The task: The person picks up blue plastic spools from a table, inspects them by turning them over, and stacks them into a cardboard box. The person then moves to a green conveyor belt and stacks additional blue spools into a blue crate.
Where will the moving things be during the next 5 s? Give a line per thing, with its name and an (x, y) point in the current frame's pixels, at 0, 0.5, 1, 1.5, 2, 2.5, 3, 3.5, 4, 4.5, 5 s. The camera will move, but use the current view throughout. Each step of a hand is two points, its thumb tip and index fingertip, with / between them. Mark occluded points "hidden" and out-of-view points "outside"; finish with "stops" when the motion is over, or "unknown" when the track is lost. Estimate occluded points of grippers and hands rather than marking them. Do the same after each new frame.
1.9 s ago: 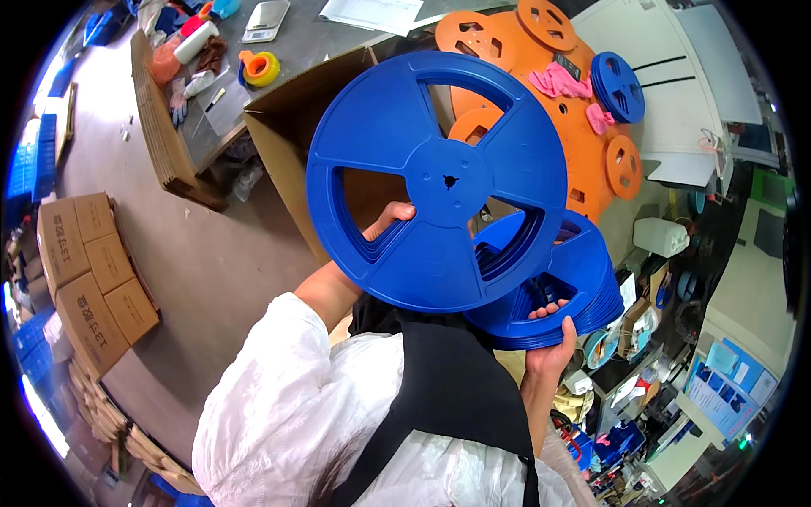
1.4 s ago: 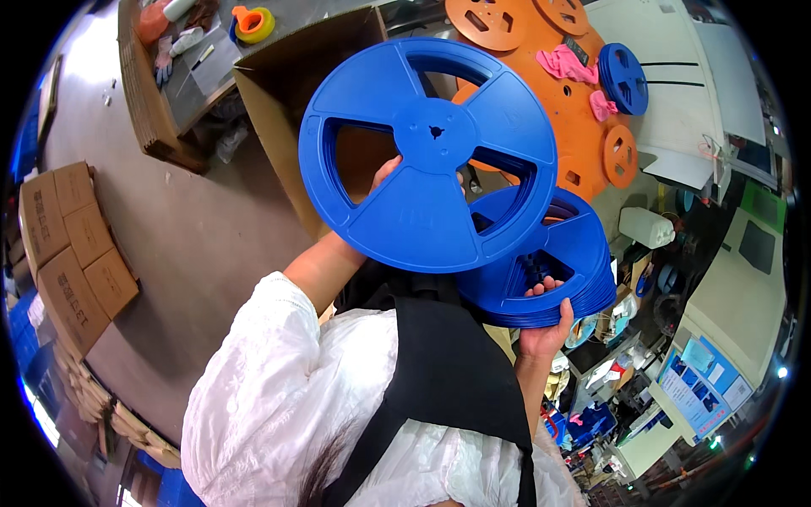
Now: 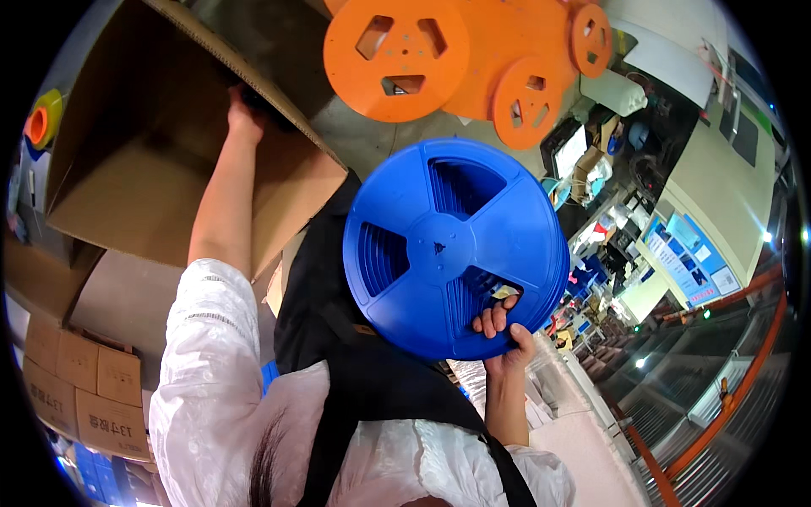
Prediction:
small stack of blue plastic spools: (265, 105) (268, 140) stops
large stack of blue plastic spools: (446, 248) (487, 258) (529, 269) (553, 277) (517, 280) (517, 281) (534, 293) (568, 292) (581, 294) (586, 313) (545, 316)
small stack of blue plastic spools: hidden hidden hidden hidden (448, 255) (469, 270) (451, 272) (395, 276) (279, 303) (369, 270) (447, 266)
left hand: (233, 85)/(253, 81) (202, 143)/(206, 135) (248, 210)/(250, 183) (464, 257)/(451, 206) (422, 310)/(457, 254) (425, 284)/(491, 282) (408, 286)/(483, 283) (344, 319)/(431, 276) (263, 377)/(318, 262) (413, 318)/(407, 243) (468, 313)/(467, 236)
right hand: (518, 326)/(510, 300) (557, 343)/(552, 322) (581, 336)/(579, 316) (585, 337)/(582, 310) (555, 306)/(541, 291) (559, 313)/(546, 304) (582, 346)/(569, 333) (594, 377)/(586, 358) (600, 377)/(593, 364) (604, 384)/(593, 363) (514, 357)/(509, 320)

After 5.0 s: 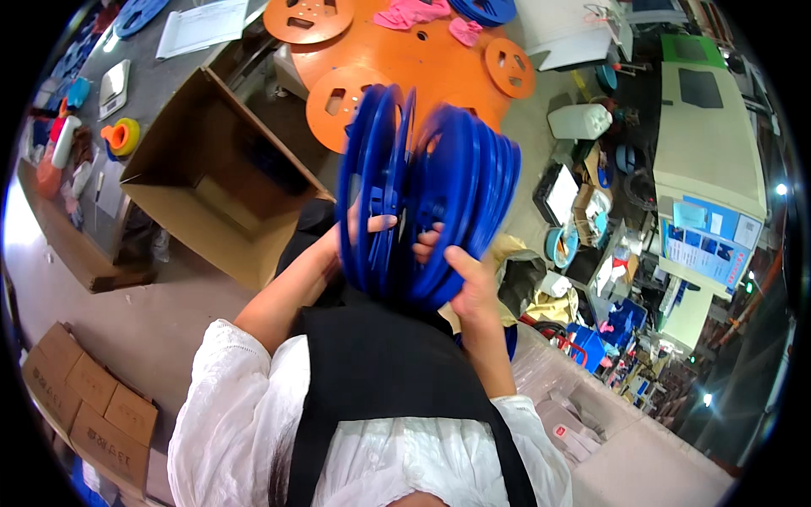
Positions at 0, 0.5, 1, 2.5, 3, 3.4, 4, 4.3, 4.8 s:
large stack of blue plastic spools: (461, 203) (466, 232) (461, 236) (475, 189) (473, 184) (483, 174) (478, 224) (467, 235) (434, 219)
small stack of blue plastic spools: (375, 190) (327, 165) (330, 150) (245, 164) (244, 157) (410, 188) (341, 183) (317, 174) (282, 166)
left hand: (396, 219)/(393, 179) (292, 192)/(355, 178) (297, 166)/(357, 155) (216, 194)/(279, 169) (251, 186)/(273, 159) (407, 227)/(413, 198) (325, 216)/(362, 198) (292, 201)/(347, 180) (257, 189)/(298, 167)
right hand: (447, 248)/(439, 226) (502, 249)/(492, 235) (509, 258)/(498, 239) (560, 273)/(550, 247) (561, 277)/(551, 245) (424, 268)/(431, 224) (504, 251)/(493, 229) (505, 246)/(493, 228) (482, 233)/(472, 217)

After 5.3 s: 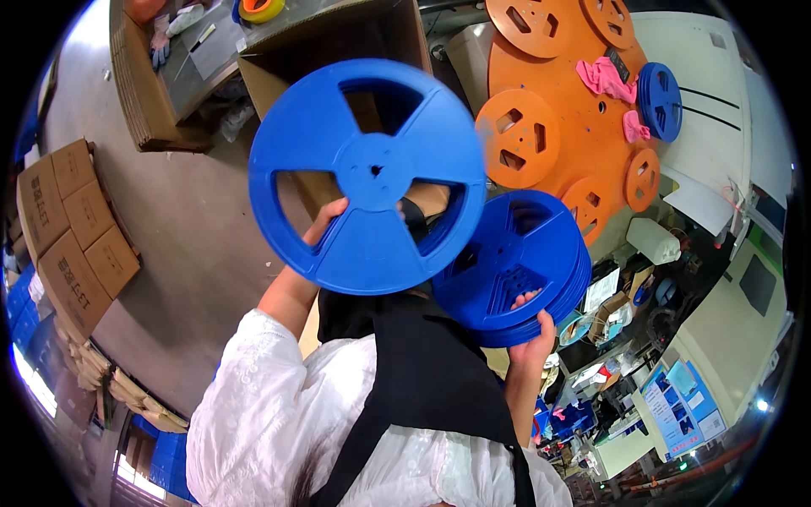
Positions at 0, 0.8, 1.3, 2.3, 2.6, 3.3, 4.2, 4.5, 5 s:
large stack of blue plastic spools: (509, 266) (511, 258) (531, 249) (552, 250) (551, 272) (547, 288) (555, 276) (572, 281) (555, 304)
small stack of blue plastic spools: (371, 172) (392, 129) (382, 126) stops
blue plastic spool: hidden hidden hidden hidden hidden hidden hidden (557, 257) (522, 221)
left hand: (346, 195)/(386, 187) (378, 121)/(382, 136) (378, 122)/(373, 127) (534, 290)/(561, 236) (523, 333)/(559, 298) (512, 326)/(542, 309) (524, 296)/(545, 260) (537, 291)/(549, 231) (496, 220)/(539, 242)
right hand: (541, 309)/(539, 292) (545, 319)/(545, 306) (566, 336)/(568, 319) (580, 350)/(579, 330) (571, 367)/(574, 347) (564, 379)/(568, 363) (564, 369)/(571, 347) (574, 358)/(580, 319) (579, 334)/(575, 315)

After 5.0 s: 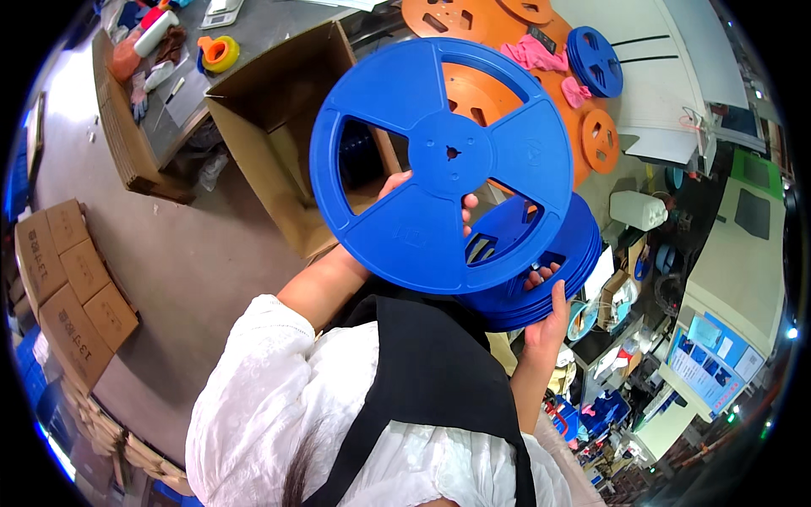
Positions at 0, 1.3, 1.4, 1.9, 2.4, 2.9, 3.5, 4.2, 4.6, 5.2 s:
large stack of blue plastic spools: (530, 259) (530, 230) (530, 228) (532, 227) (530, 221) (532, 230) (567, 202) (528, 142) (564, 192) (555, 196)
blue plastic spool: (447, 158) (321, 120) (321, 122) (311, 122) (313, 126) (312, 131) (310, 137) (308, 168) (332, 126) (328, 132)
left hand: (422, 164)/(471, 175) (287, 151)/(350, 124) (286, 154)/(347, 124) (281, 154)/(331, 119) (283, 156)/(335, 126) unknown
right hand: (563, 281)/(555, 266) (589, 316)/(587, 293) (591, 314)/(587, 290) (596, 315)/(593, 290) (598, 310)/(593, 284) (597, 308)/(595, 287) (590, 207)/(583, 192) (529, 139)/(528, 139) (633, 258)/(619, 233) (629, 274)/(619, 246)

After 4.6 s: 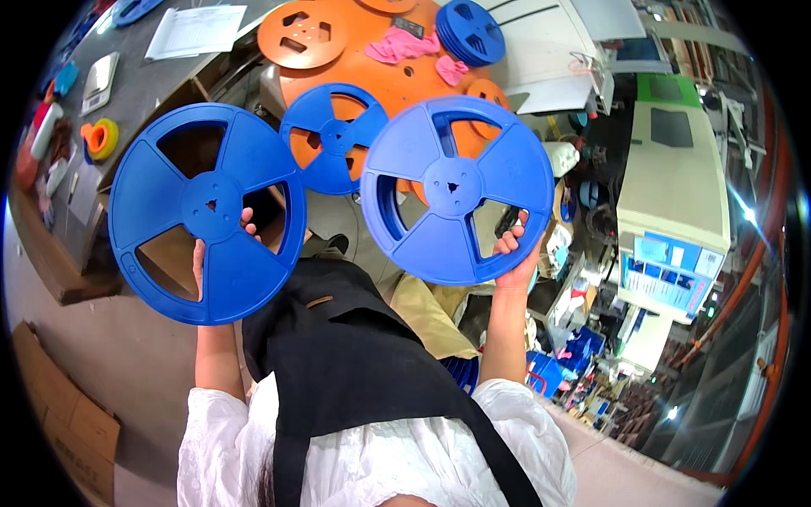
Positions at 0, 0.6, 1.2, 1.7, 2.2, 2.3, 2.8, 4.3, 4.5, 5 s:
large stack of blue plastic spools: (454, 189) (443, 200) (376, 125) (351, 120) (338, 125) stops
blue plastic spool: (209, 208) (207, 215) (188, 268) (222, 217) (227, 226) (227, 226) (222, 231) (200, 248) (200, 247) (226, 227)
left hand: (199, 236)/(237, 206) (195, 243)/(233, 212) (188, 287)/(207, 262) (241, 241)/(199, 218) (246, 246)/(199, 232) (246, 246)/(200, 233) (242, 247)/(199, 245) (186, 263)/(210, 232) (187, 258)/(208, 232) (220, 225)/(226, 226)
right hand: (542, 232)/(521, 213) (541, 251)/(521, 229) (338, 159)/(358, 136) (317, 174)/(333, 143) (306, 176)/(317, 147) (307, 177)/(318, 147) (315, 179)/(319, 147) stops

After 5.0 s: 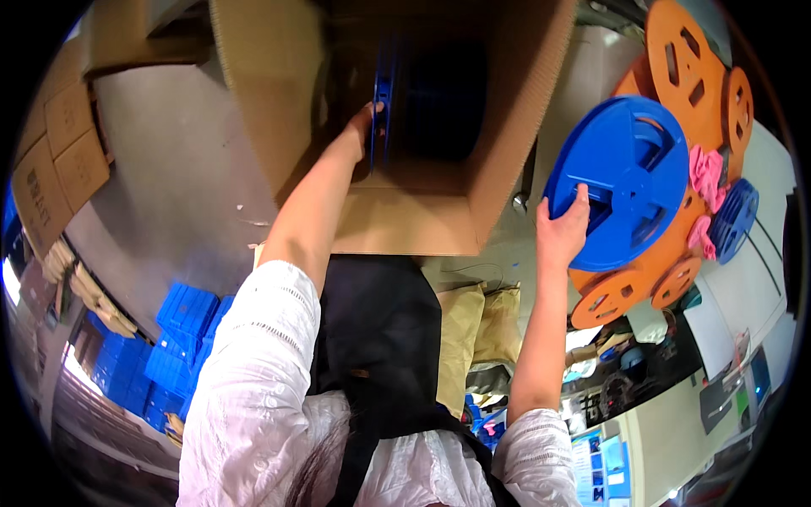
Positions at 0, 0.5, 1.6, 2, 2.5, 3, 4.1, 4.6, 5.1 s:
large stack of blue plastic spools: (621, 185) (608, 222) (362, 435) (282, 454) (244, 437) (265, 428) (256, 390) (254, 335) hidden
blue plastic spool: (383, 108) hidden hidden hidden hidden hidden (345, 265) stops
yellowish paper sack: (262, 306) (262, 306) (262, 306) (262, 306) (262, 306) (273, 303) (267, 323) (271, 314) (271, 283)
left hand: (378, 101)/(382, 104) (381, 73)/(375, 86) (502, 290)/(498, 276) (439, 320)/(440, 308) (288, 353)/(295, 357) (277, 332)/(292, 332) (260, 345)/(263, 344) (261, 351)/(263, 350) (268, 329)/(269, 328)
right hand: (546, 199)/(581, 183) (547, 258)/(577, 237) (343, 443)/(338, 436) (265, 460)/(265, 461) (221, 444)/(220, 444) (229, 433)/(230, 428) (251, 391)/(253, 391) (258, 320)/(273, 323) (250, 333)/(259, 345)

